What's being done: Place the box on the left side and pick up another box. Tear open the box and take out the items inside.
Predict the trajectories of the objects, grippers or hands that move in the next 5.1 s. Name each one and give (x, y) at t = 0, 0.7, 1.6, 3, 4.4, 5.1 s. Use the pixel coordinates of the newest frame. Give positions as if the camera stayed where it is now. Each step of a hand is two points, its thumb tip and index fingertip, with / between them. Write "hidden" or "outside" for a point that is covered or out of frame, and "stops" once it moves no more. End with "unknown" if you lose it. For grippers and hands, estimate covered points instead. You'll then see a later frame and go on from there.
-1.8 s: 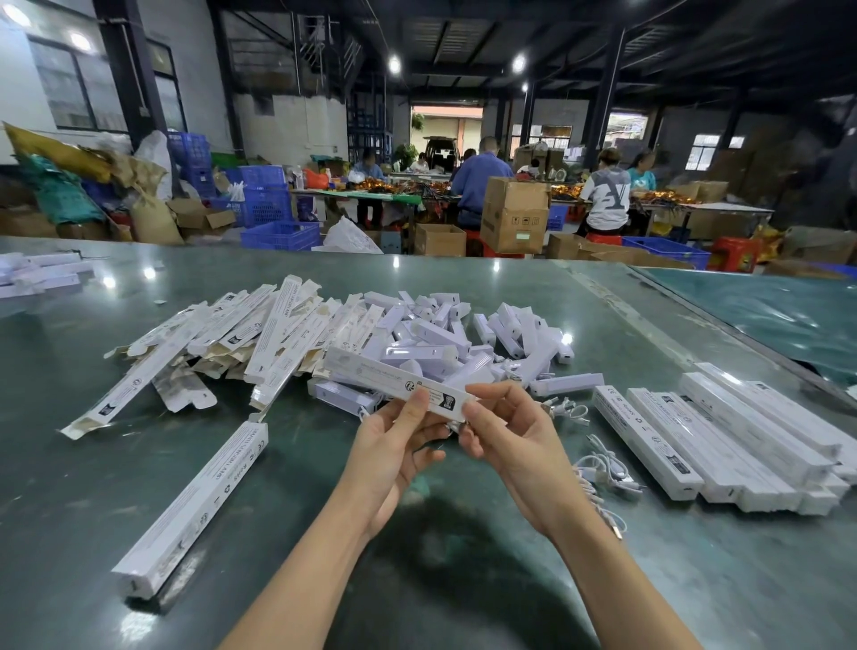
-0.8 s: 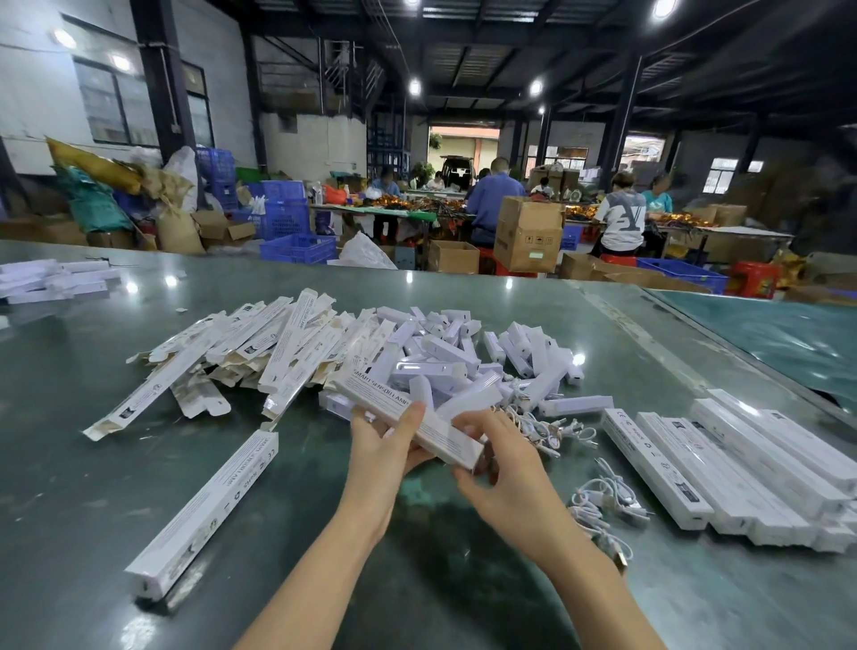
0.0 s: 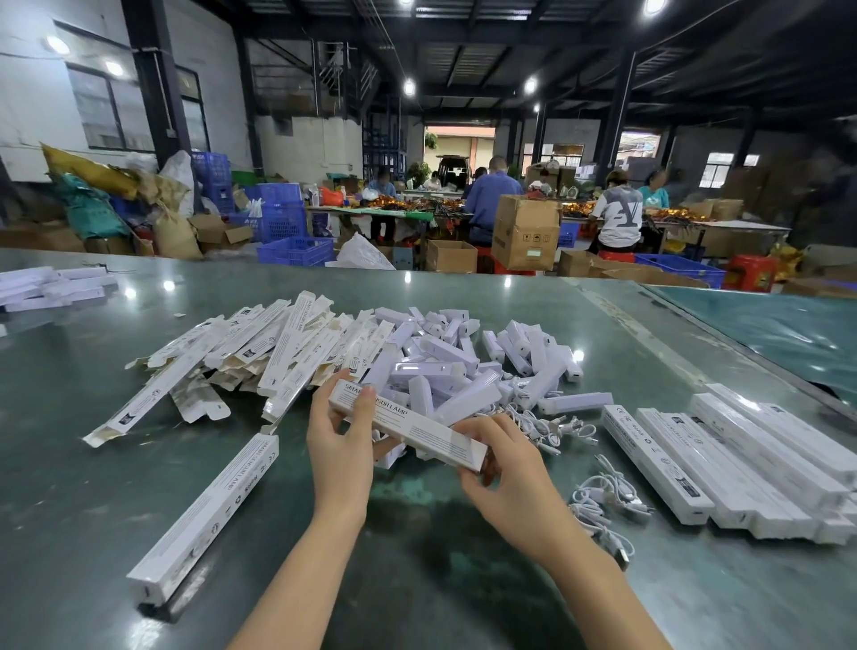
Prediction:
long white product box: (408, 425) (391, 423) (246, 518) (241, 512) stops
long white product box: (288, 342) (288, 342) (288, 342) (419, 406) (376, 403) (376, 406)
left hand: (366, 387)/(347, 365) (410, 400)/(399, 394) (278, 468)/(271, 417) (326, 402)/(338, 423) (399, 413)/(417, 413) (397, 413)/(411, 413)
right hand: (457, 468)/(445, 436) (403, 498)/(406, 438) (402, 479)/(401, 438) (475, 437)/(494, 375) (453, 438)/(450, 425) (450, 438)/(441, 427)

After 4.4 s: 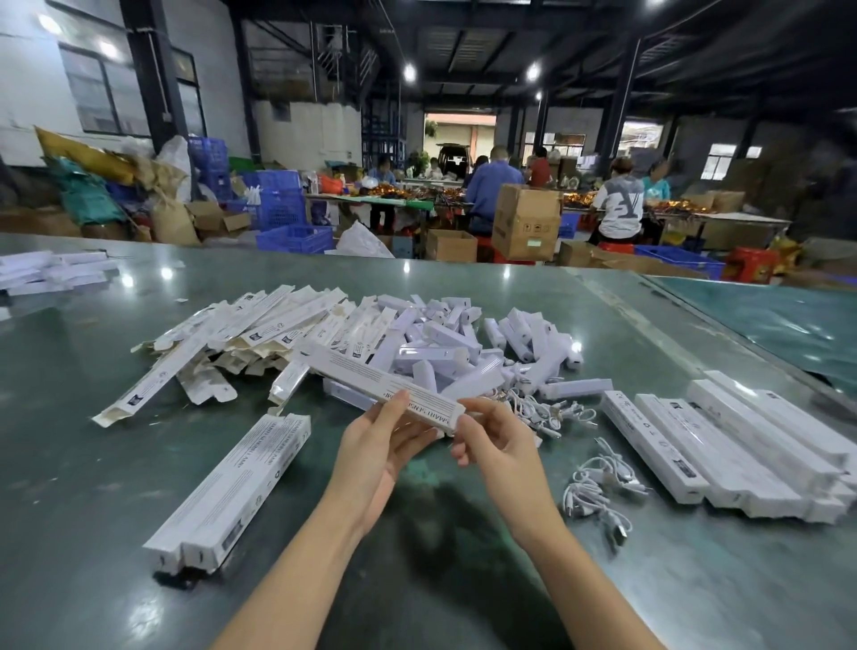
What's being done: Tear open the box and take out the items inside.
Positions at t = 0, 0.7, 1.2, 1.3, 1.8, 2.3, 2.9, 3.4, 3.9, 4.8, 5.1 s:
long white product box: (382, 385) (382, 388) (382, 384) (384, 384) (387, 380) (406, 393) (369, 381) (367, 380) (345, 380) (352, 373) (349, 373)
white plastic light bar: (474, 383) (474, 383) (474, 383) (474, 383) (474, 383) (474, 383) (474, 383) (474, 383) (464, 387) (475, 398) (469, 405)
left hand: (405, 394)/(422, 395) (403, 395)/(417, 395) (407, 393)/(426, 394) (409, 392)/(425, 393) (405, 395)/(405, 375) (385, 407)/(364, 353) (392, 388)/(405, 406) (388, 388)/(399, 407) (358, 381)/(367, 407) (372, 378)/(381, 393) (373, 379)/(384, 390)
right hand: (458, 419)/(454, 406) (455, 419)/(446, 408) (460, 422)/(451, 409) (461, 425)/(452, 412) (443, 421)/(464, 372) (441, 424)/(449, 387) (442, 431)/(453, 414) (507, 419)/(499, 414) (463, 408)/(447, 361) (503, 376)/(506, 378) (495, 381)/(495, 385)

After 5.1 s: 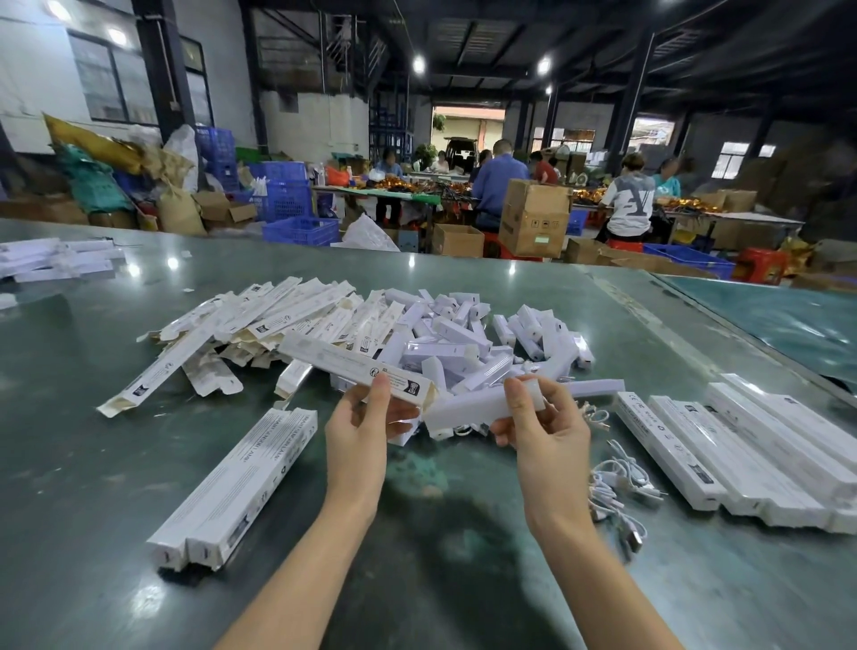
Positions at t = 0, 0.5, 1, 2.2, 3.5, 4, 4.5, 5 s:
long white product box: (358, 369) (376, 372) (394, 376) (411, 385) (377, 375) (370, 383) (382, 383) (376, 378)
white plastic light bar: (485, 405) (504, 406) (502, 415) hidden hidden hidden hidden hidden
coiled white USB cable: (604, 493) (604, 493) (604, 493) (604, 493) (484, 464) (425, 495) (432, 444) (432, 452)
left hand: (384, 376)/(393, 386) (395, 382)/(412, 395) (424, 392)/(428, 376) (431, 390)/(448, 394) (372, 369)/(397, 386) (379, 376)/(399, 395) (390, 376)/(414, 395) (385, 373)/(396, 393)
right hand: (509, 380)/(508, 384) (536, 374)/(531, 393) (549, 386)/(565, 414) (459, 412)/(431, 433) (478, 466)/(451, 454) (422, 492)/(428, 475) (438, 448)/(441, 454) (438, 449)/(448, 463)

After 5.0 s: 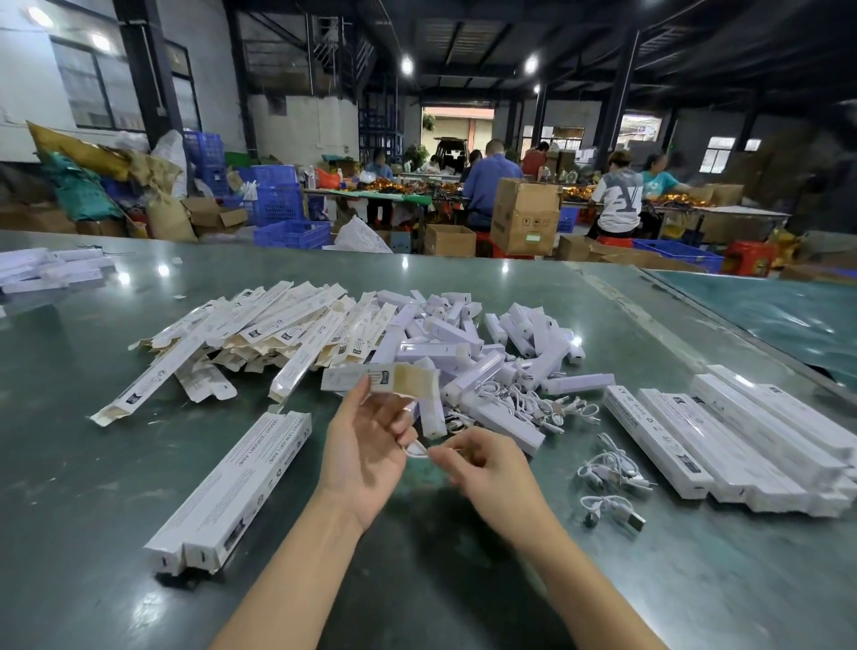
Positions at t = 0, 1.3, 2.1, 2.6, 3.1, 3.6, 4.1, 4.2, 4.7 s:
long white product box: (368, 379) (391, 385) (393, 390) (389, 400) (385, 403) (389, 405) (399, 407) stops
coiled white USB cable: (424, 450) (464, 416) hidden hidden hidden hidden hidden hidden hidden
left hand: (377, 374)/(388, 393) (414, 388)/(437, 396) (420, 392)/(440, 393) (425, 398)/(442, 396) (421, 395)/(438, 400) (420, 397)/(445, 404) (424, 395)/(455, 397) stops
right hand: (431, 447)/(441, 461) (457, 411)/(465, 420) (462, 413)/(466, 413) (459, 418)/(463, 411) (463, 421)/(454, 408) (462, 413)/(463, 402) (462, 411)/(468, 399) (462, 410)/(470, 397) (464, 413)/(467, 407)

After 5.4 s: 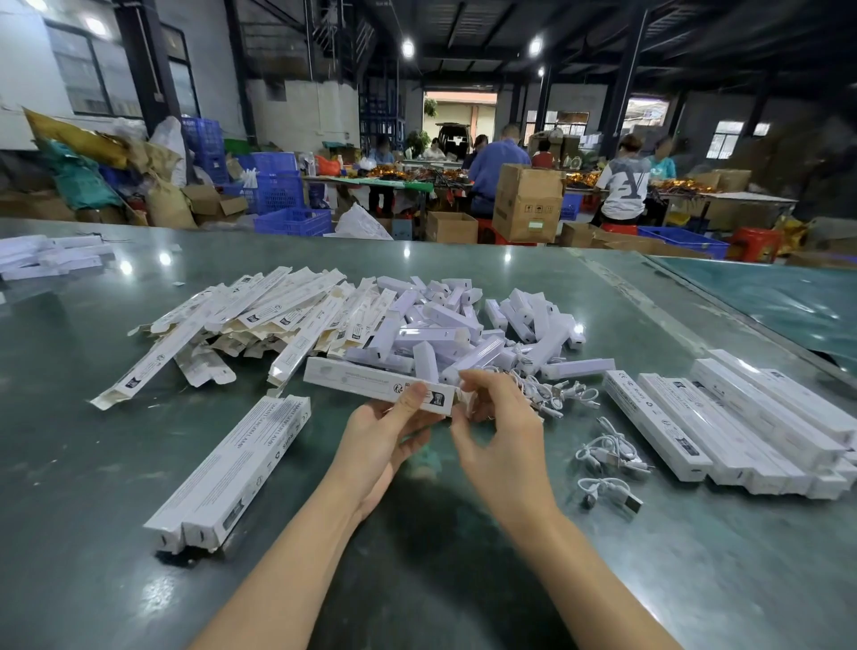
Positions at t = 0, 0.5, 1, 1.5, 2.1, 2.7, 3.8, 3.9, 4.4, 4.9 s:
long white product box: (382, 385) (385, 391) (383, 394) (382, 389) (403, 394) (384, 388) (389, 386) (389, 385) (388, 382) (417, 408)
left hand: (424, 387)/(437, 388) (426, 389)/(442, 390) (423, 389)/(438, 394) (417, 381)/(436, 381) (431, 387)/(456, 383) (425, 387)/(439, 376) (443, 397)/(453, 382) (443, 397)/(448, 378) (365, 357)/(405, 361) (418, 383)/(429, 381)
right hand: (456, 407)/(455, 379) (469, 405)/(462, 402) (461, 409)/(455, 394) (461, 395)/(456, 377) (474, 379)/(478, 371) (468, 382)/(451, 388) (465, 397)/(463, 384) (464, 397)/(464, 386) (433, 419)/(434, 399) (422, 420)/(421, 392)

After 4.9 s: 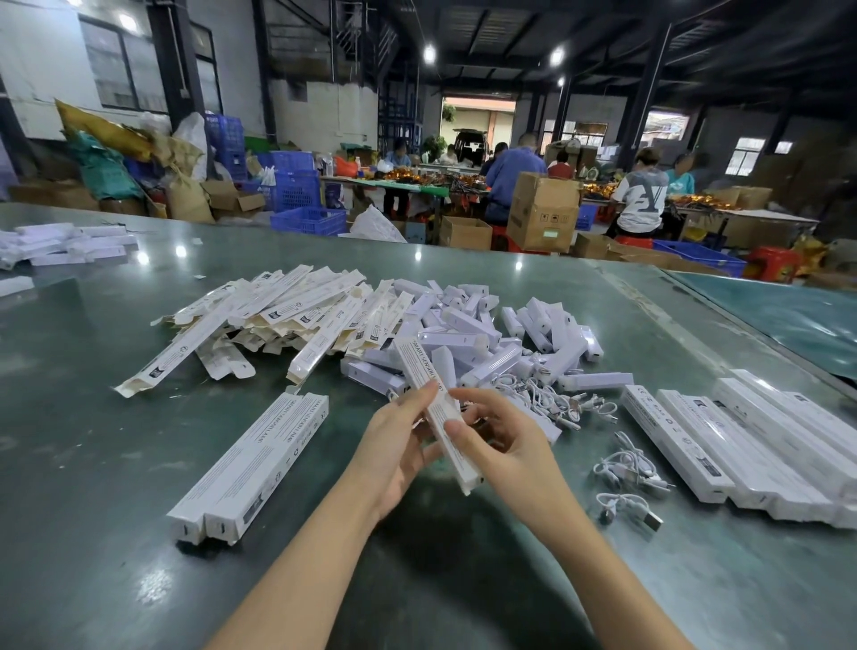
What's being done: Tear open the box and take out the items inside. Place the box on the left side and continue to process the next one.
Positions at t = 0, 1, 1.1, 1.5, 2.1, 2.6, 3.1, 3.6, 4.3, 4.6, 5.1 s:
long white product box: (438, 413) (236, 466) (230, 462) (213, 465) stops
long white product box: (327, 335) (327, 335) (327, 335) (327, 335) (325, 327) (398, 304) (466, 378) (449, 357) (424, 357) stops
left hand: (439, 388)/(449, 387) (340, 445)/(328, 391) (328, 438)/(319, 391) (329, 425)/(310, 385) (323, 366)/(311, 356) (318, 341)/(322, 352) (397, 332)/(398, 361) (463, 365)/(476, 368) (448, 375)/(459, 369) (442, 371)/(451, 366) (441, 369)/(448, 368)
right hand: (444, 425)/(443, 398) (429, 455)/(425, 437) (428, 455)/(422, 436) (430, 454)/(422, 440) (426, 456)/(417, 451) (442, 426)/(444, 392) (502, 403)/(513, 365) (491, 404)/(509, 386) (491, 406)/(497, 407) (487, 399)/(486, 384) (486, 414)/(482, 403)

